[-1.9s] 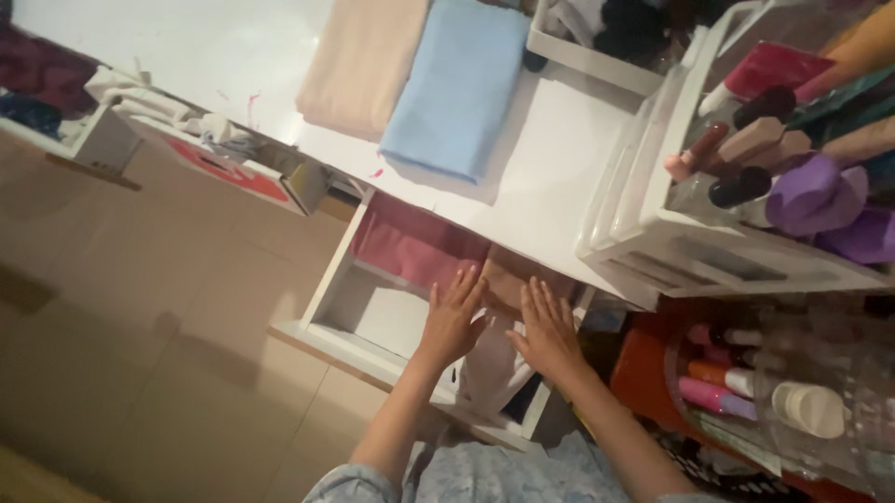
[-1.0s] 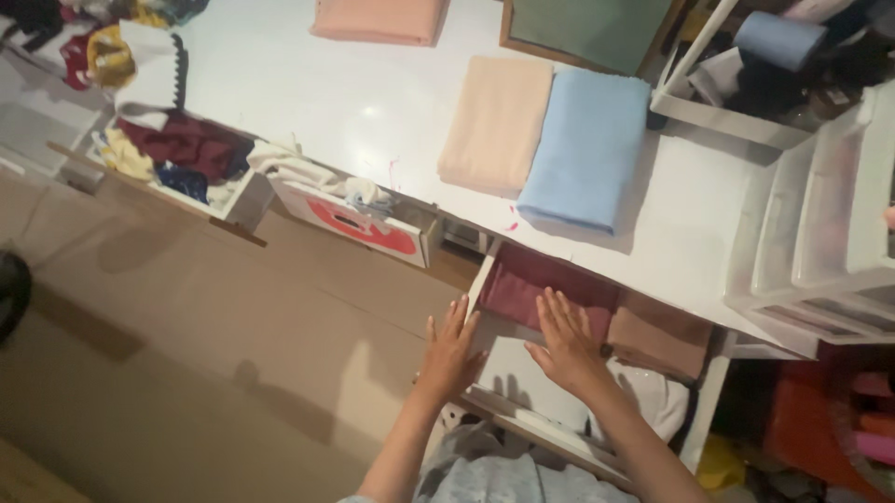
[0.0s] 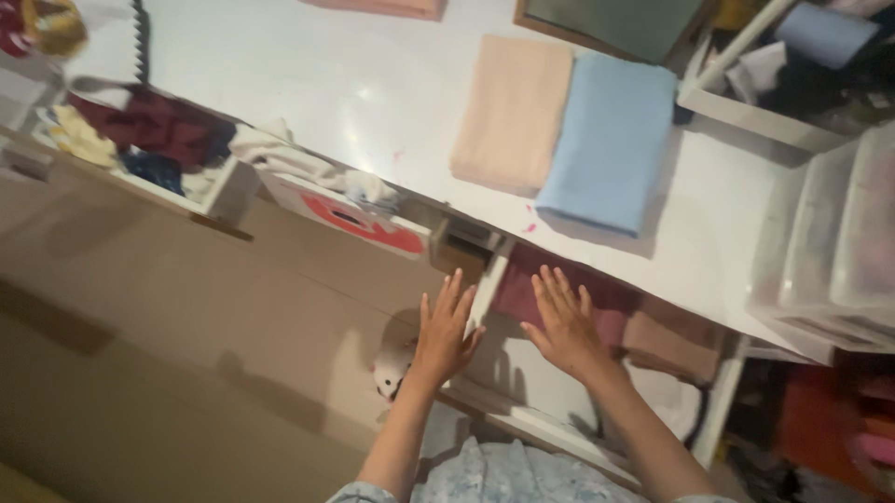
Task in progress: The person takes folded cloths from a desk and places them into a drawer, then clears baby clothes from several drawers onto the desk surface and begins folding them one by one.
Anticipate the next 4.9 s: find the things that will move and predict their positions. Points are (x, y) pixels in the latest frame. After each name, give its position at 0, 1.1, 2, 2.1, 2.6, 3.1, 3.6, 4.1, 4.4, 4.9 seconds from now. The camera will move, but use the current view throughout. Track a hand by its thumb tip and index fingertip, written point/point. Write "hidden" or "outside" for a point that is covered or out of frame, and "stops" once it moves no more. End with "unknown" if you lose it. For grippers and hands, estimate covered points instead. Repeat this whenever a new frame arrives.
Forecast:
salmon-orange folded cloth: (380, 7) (380, 7) (380, 7) (380, 7) (380, 7) (380, 7) outside (361, 60) (352, 50) (355, 46)
left hand: (481, 330)/(472, 288) (335, 169)/(316, 107) (327, 93)/(310, 38) (322, 87)/(308, 34) (310, 52)/outside (334, 15)/outside outside (307, 73)/(321, 62) (355, 39)/(362, 5) (322, 39)/(314, 10)
right hand: (525, 326)/(538, 277) (366, 175)/(386, 125) (358, 92)/(377, 47) (349, 80)/(368, 36) (338, 47)/(359, 6) (367, 5)/outside outside (377, 61)/(373, 50) (356, 30)/outside (393, 43)/(414, 13)

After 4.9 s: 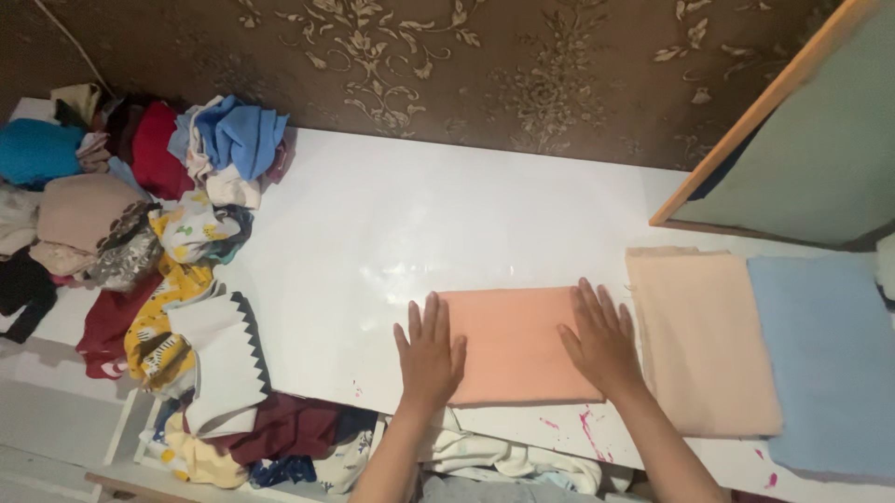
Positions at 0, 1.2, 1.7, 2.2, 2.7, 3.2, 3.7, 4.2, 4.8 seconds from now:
salmon-orange folded cloth: (513, 345) (513, 345) (506, 358) (495, 312) (502, 354) (502, 354) (502, 354) (510, 372) outside
left hand: (462, 339)/(440, 303) (470, 341)/(447, 305) (450, 331)/(452, 324) (429, 349)/(440, 350) (508, 337)/(497, 299) (459, 343)/(428, 311) (473, 346)/(446, 314) (445, 362)/(435, 347) outside/(468, 494)
right hand: (558, 330)/(574, 289) (556, 401)/(543, 348) (560, 323)/(548, 295) (588, 356)/(579, 350) (508, 337)/(503, 300) (545, 336)/(560, 297) (529, 340)/(538, 303) (566, 356)/(576, 319) outside/(641, 451)

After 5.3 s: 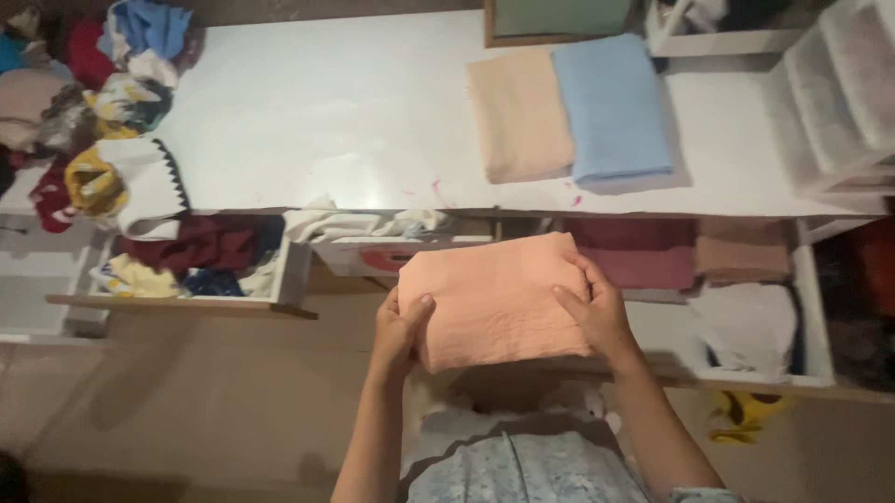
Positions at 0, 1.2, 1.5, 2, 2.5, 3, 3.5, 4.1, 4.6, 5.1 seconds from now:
salmon-orange folded cloth: (495, 300) (637, 341) (634, 344) (644, 340) (629, 345) (624, 345) (624, 348) (624, 344) (608, 360) (608, 360)
left hand: (429, 297)/(428, 281) (598, 327)/(579, 305) (593, 325)/(574, 310) (623, 333)/(611, 297) (623, 362)/(611, 314) (606, 338)/(610, 307) (622, 350)/(622, 314) (622, 341)/(613, 304) (579, 293)/(553, 244) (527, 240)/(511, 196)
right hand: (554, 290)/(563, 255) (706, 343)/(709, 313) (707, 348)/(699, 316) (706, 353)/(700, 306) (703, 363)/(685, 304) (692, 356)/(675, 303) (689, 359)/(680, 310) (688, 335)/(679, 301) (595, 285)/(599, 236) (547, 240)/(557, 191)

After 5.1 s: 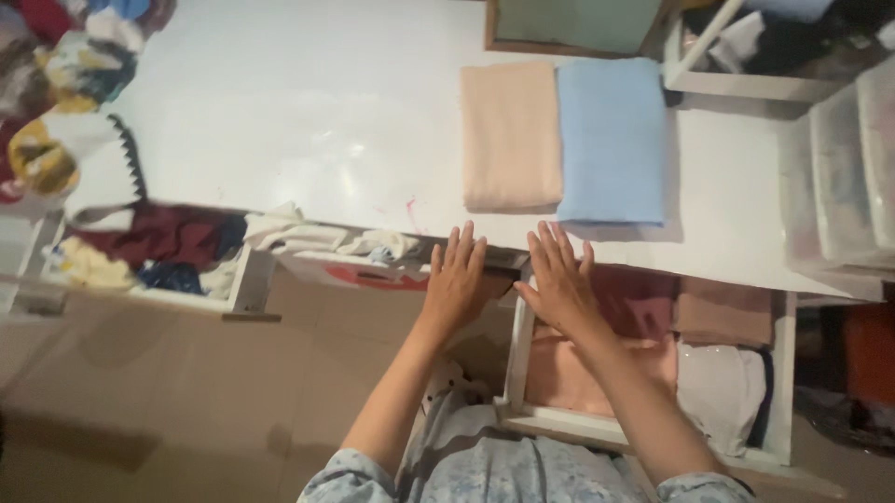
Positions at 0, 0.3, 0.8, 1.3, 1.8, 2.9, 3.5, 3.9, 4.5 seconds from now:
beige folded cloth: (512, 136) (512, 136) (510, 183) (533, 235) (566, 259) (628, 356) (617, 374) (628, 381) (630, 377)
left hand: (494, 286)/(480, 238) (481, 212)/(487, 179) (539, 250)/(539, 245) (511, 210)/(498, 187) (521, 234)/(501, 228) (570, 361)/(553, 340) (553, 372)/(538, 347) (563, 378)/(550, 355) (564, 379)/(551, 353)
right hand: (517, 286)/(533, 234) (524, 269)/(535, 221) (572, 248)/(597, 220) (590, 272)/(630, 245) (629, 283)/(646, 260) (721, 374)/(723, 342) (703, 395)/(704, 363) (717, 397)/(716, 365) (715, 393)/(712, 360)

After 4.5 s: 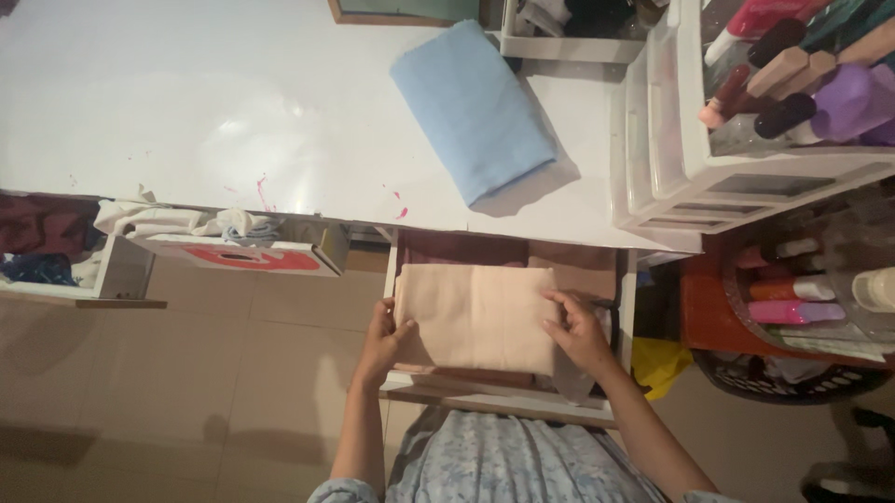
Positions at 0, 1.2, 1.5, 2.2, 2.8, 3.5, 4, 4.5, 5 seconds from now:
beige folded cloth: (475, 319) (413, 139) (406, 145) (373, 127) (369, 120) stops
light blue folded cloth: (473, 113) (471, 80) (473, 88) (498, 153) (547, 203) (529, 249) (490, 293) (471, 320) (471, 335)
left hand: (412, 324)/(404, 303) (391, 151)/(373, 120) (420, 180)/(424, 138) (388, 161)/(387, 122) (503, 158)/(483, 112) (467, 229)/(469, 221) (429, 292)/(428, 281) (409, 324)/(410, 316) (408, 340)/(406, 330)
right hand: (544, 324)/(543, 295) (511, 143)/(537, 108) (517, 155)/(540, 124) (531, 190)/(556, 170) (574, 244)/(587, 231) (598, 259)/(598, 249) (566, 295)/(564, 290) (541, 324)/(541, 317) (537, 341)/(548, 336)

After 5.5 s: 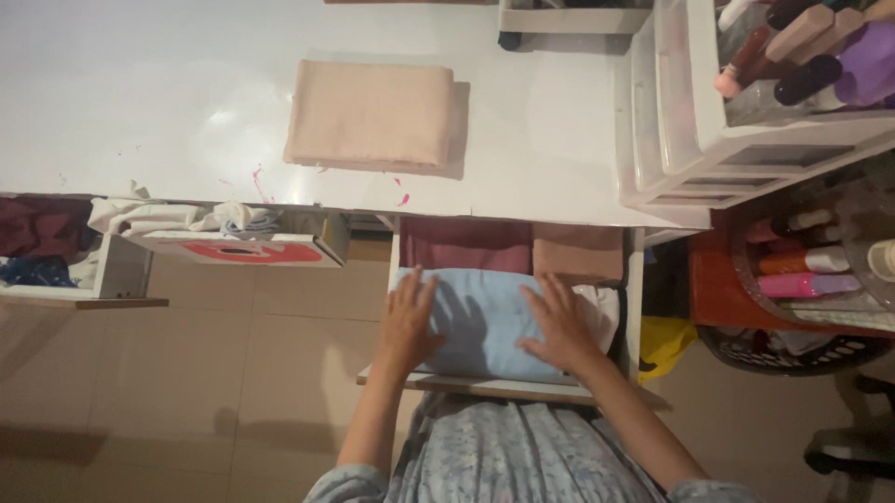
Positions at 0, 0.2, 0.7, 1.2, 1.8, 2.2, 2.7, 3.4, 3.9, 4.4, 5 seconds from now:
beige folded cloth: (369, 115) (369, 115) (369, 115) (369, 115) (369, 115) (369, 115) (369, 115) (369, 115) (369, 115) (343, 91) (298, 106)
light blue folded cloth: (481, 324) (479, 320) (476, 318) (476, 313) (479, 303) stops
left hand: (442, 338)/(432, 274) (441, 356)/(451, 284) (442, 350)/(451, 281) (439, 314)/(448, 272) (459, 312)/(443, 252) (452, 280)/(426, 218) (432, 245)/(402, 184) (350, 189)/(318, 122) (345, 155)/(315, 92) (298, 138)/(277, 85) (245, 143)/(228, 99)
right hand: (519, 346)/(525, 287) (510, 365)/(502, 293) (509, 356)/(499, 288) (504, 349)/(495, 284) (477, 302)/(479, 244) (467, 279)/(470, 217) (449, 248)/(445, 185) (362, 187)/(365, 124) (362, 149)/(368, 91) (326, 137)/(338, 90) (275, 148)/(283, 101)

